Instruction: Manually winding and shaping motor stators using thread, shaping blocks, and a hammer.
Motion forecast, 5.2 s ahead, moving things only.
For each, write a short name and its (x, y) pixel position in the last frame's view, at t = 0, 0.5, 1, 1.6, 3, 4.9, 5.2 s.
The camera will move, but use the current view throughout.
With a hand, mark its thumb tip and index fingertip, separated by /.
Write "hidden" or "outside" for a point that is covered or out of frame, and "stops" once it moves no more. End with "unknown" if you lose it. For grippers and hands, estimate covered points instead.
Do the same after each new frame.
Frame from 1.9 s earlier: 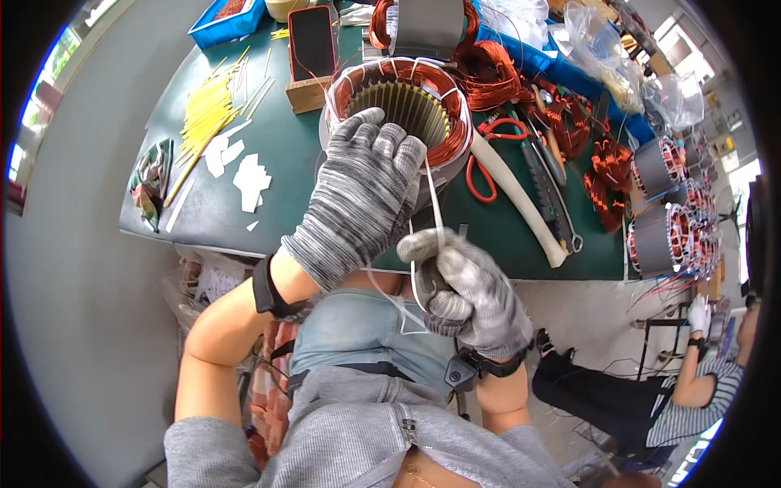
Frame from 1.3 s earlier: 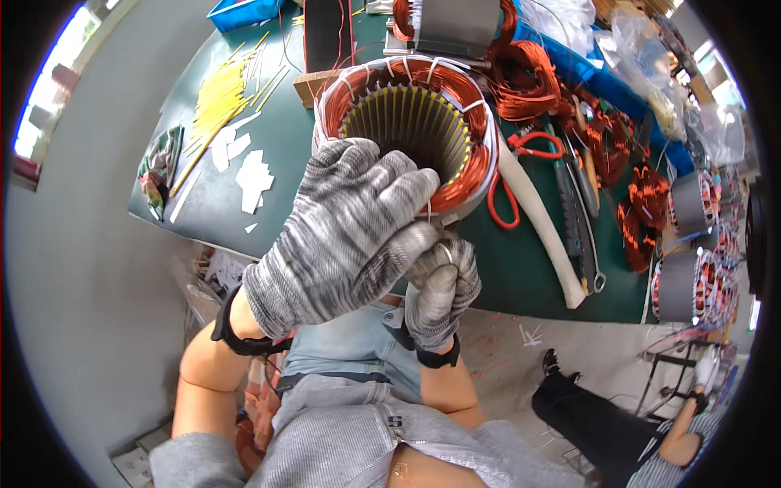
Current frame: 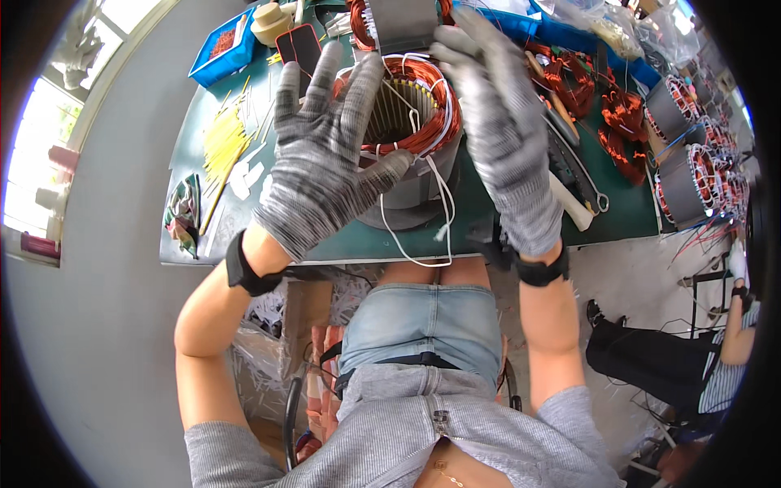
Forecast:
white lacing cord: (421, 261) (453, 184) (481, 221) (419, 231) (424, 231) (422, 160) (403, 185)
thin metal lacing needle: (400, 100) hidden hidden hidden (445, 186) hidden hidden
left hand: (397, 157)/(380, 69) (401, 160)/(404, 140) (413, 168)/(410, 142) (414, 164)/(412, 134) (385, 163)/(386, 141) (401, 177)/(405, 147) (396, 170)/(399, 141)
right hand: (469, 92)/(456, 50) (476, 173)/(474, 136) (517, 288)/(514, 278) (446, 197)/(425, 185) (473, 208)/(466, 171) (438, 162)/(454, 157) (486, 109)/(449, 114)

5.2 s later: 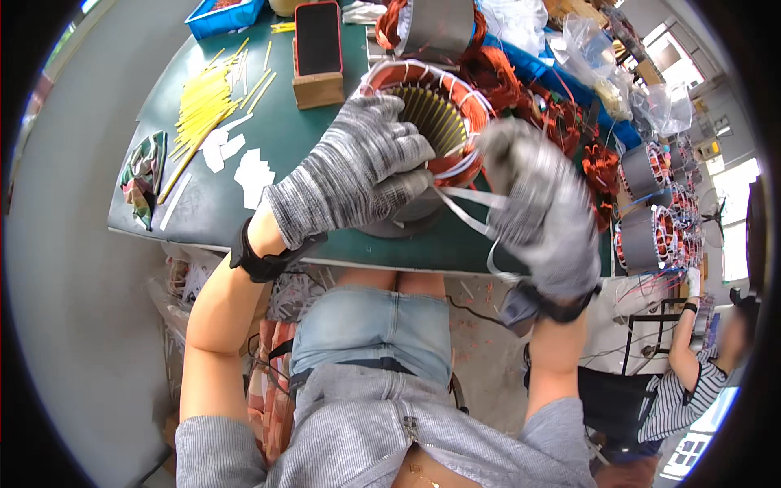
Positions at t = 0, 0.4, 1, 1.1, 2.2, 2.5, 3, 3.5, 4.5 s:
white lacing cord: (467, 207) (463, 229) hidden hidden (416, 192) (422, 212) (429, 239) (421, 171) (496, 191)
left hand: (411, 180)/(421, 153) (431, 200)/(461, 150) (422, 204)/(468, 177) (417, 204)/(465, 175) (401, 199)/(415, 158) (411, 191)/(421, 161) (380, 180)/(396, 149) (406, 195)/(429, 151) (419, 185)/(430, 156)
right hand: (529, 152)/(493, 145) (492, 207)/(475, 191) (453, 236)/(422, 240) (455, 235)/(420, 241) (431, 218)/(425, 220) (408, 239)/(407, 214) (490, 284)/(489, 266) (435, 195)/(458, 155) (619, 238)/(606, 213)

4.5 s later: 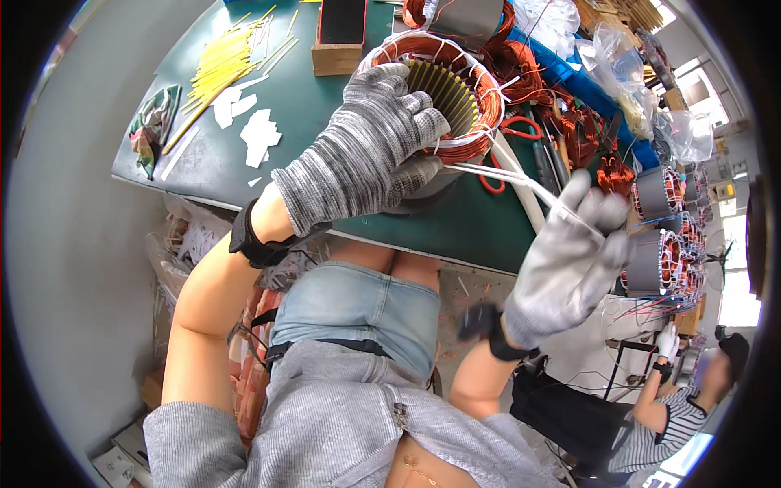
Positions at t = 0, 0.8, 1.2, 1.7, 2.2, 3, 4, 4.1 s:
white lacing cord: (506, 177) (506, 185) (489, 217) (476, 198) (472, 180) hidden (480, 216) (472, 201)
left hand: (425, 159)/(441, 129) (424, 165)/(436, 131) (418, 160)/(437, 127) (441, 172)/(448, 141) (451, 179)/(451, 152) (412, 173)/(440, 143) (435, 161)/(450, 134) (442, 163)/(456, 137)
right hand: (631, 248)/(621, 218) (616, 248)/(613, 216) (562, 257)/(539, 237) (515, 186)/(522, 176) (504, 127)/(476, 117) (463, 217)/(438, 219) (556, 241)/(563, 222) (522, 207)/(535, 181)

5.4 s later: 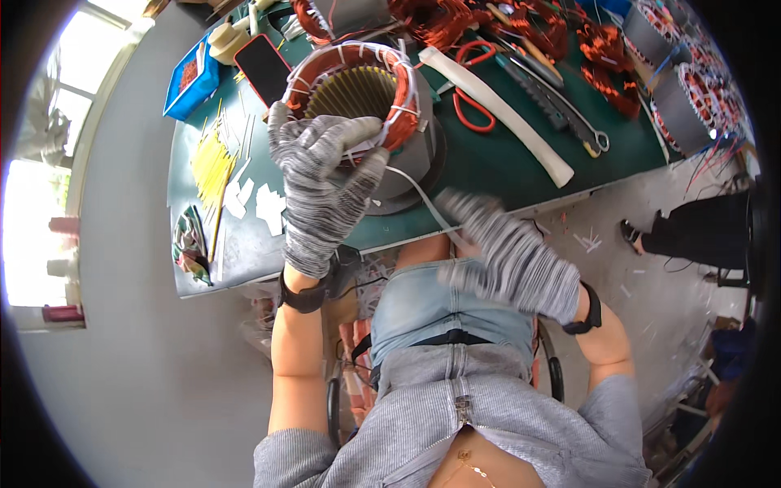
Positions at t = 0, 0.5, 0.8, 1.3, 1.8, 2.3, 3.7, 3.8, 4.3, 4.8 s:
white lacing cord: (425, 198) (398, 174) (410, 168) (435, 156) (421, 135) (457, 180) hidden hidden (412, 152) (452, 181)
left hand: (380, 153)/(383, 132) (372, 155)/(371, 110) (371, 158)/(374, 114) (381, 158)/(367, 116) (385, 156)/(378, 133) (387, 158)/(377, 131) (379, 180)/(379, 144) (379, 184)/(379, 147) (377, 163)/(376, 137) (363, 150)/(355, 132)
right hand: (463, 236)/(460, 186) (429, 155)/(418, 110) (421, 141)/(405, 92) (481, 122)/(464, 117) (482, 127)/(461, 105) (506, 177)/(500, 174) (432, 191)/(414, 203) (435, 200)/(415, 216) (422, 160)/(417, 143) (551, 170)/(537, 162)

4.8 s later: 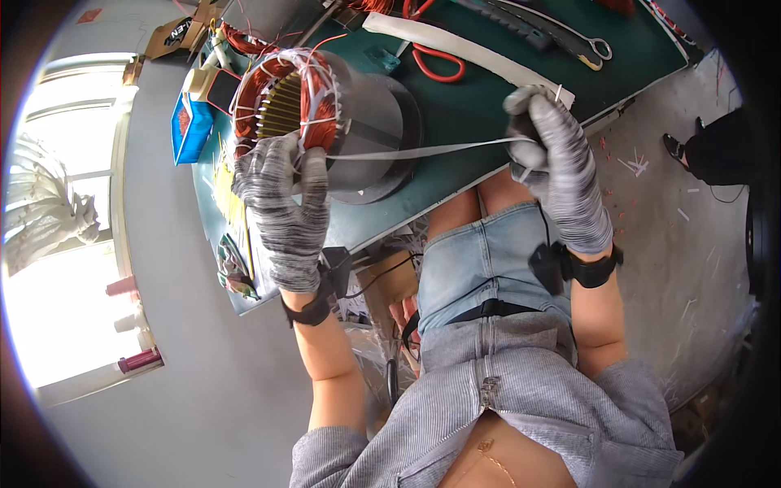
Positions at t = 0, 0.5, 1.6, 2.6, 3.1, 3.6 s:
white lacing cord: (421, 151) (394, 165) (457, 158) (397, 177) (398, 193) (394, 191)
thin metal lacing needle: hidden (432, 149) (568, 42) (435, 189) (418, 221) hidden
left hand: (321, 152)/(305, 139) (316, 158)/(301, 137) (453, 167)/(453, 150) (436, 228)/(440, 211) (404, 244)/(400, 222) (390, 261)/(387, 233)
right hand: (535, 103)/(516, 98) (443, 106)/(427, 78) (560, 94)/(550, 59) (449, 201)/(437, 181) (444, 197)/(438, 190) (441, 217)/(430, 204)

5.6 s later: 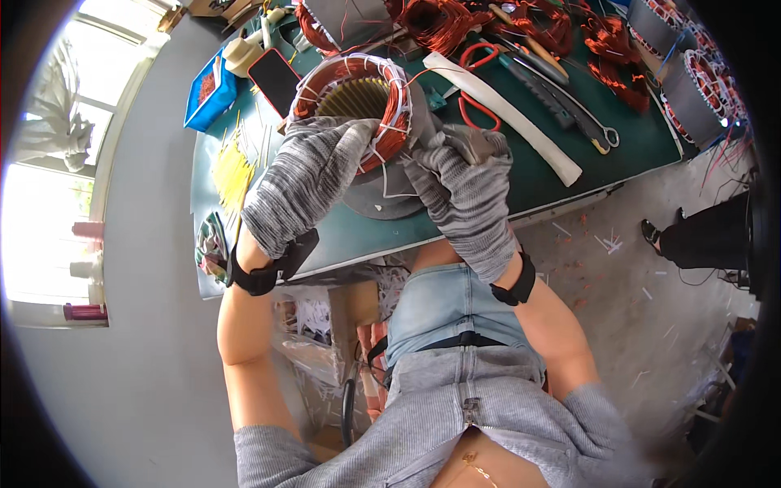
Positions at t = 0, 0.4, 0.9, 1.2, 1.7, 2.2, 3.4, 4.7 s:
white lacing cord: (386, 185) (407, 197) (417, 192) (417, 192) (417, 192) (417, 192) (441, 178) (397, 197)
left hand: (356, 139)/(371, 136) (370, 162)/(352, 91) (358, 174)/(362, 121) (310, 134)/(318, 96) (317, 130)/(337, 104) (349, 132)/(361, 102) (363, 172)/(353, 125) (367, 183)/(368, 150)
right hand: (412, 172)/(422, 155) (387, 133)/(381, 113) (447, 155)/(438, 146) (619, 162)/(620, 154) (626, 201)/(627, 199) (637, 186)/(643, 176) (484, 220)/(483, 210) (564, 129)/(556, 115)

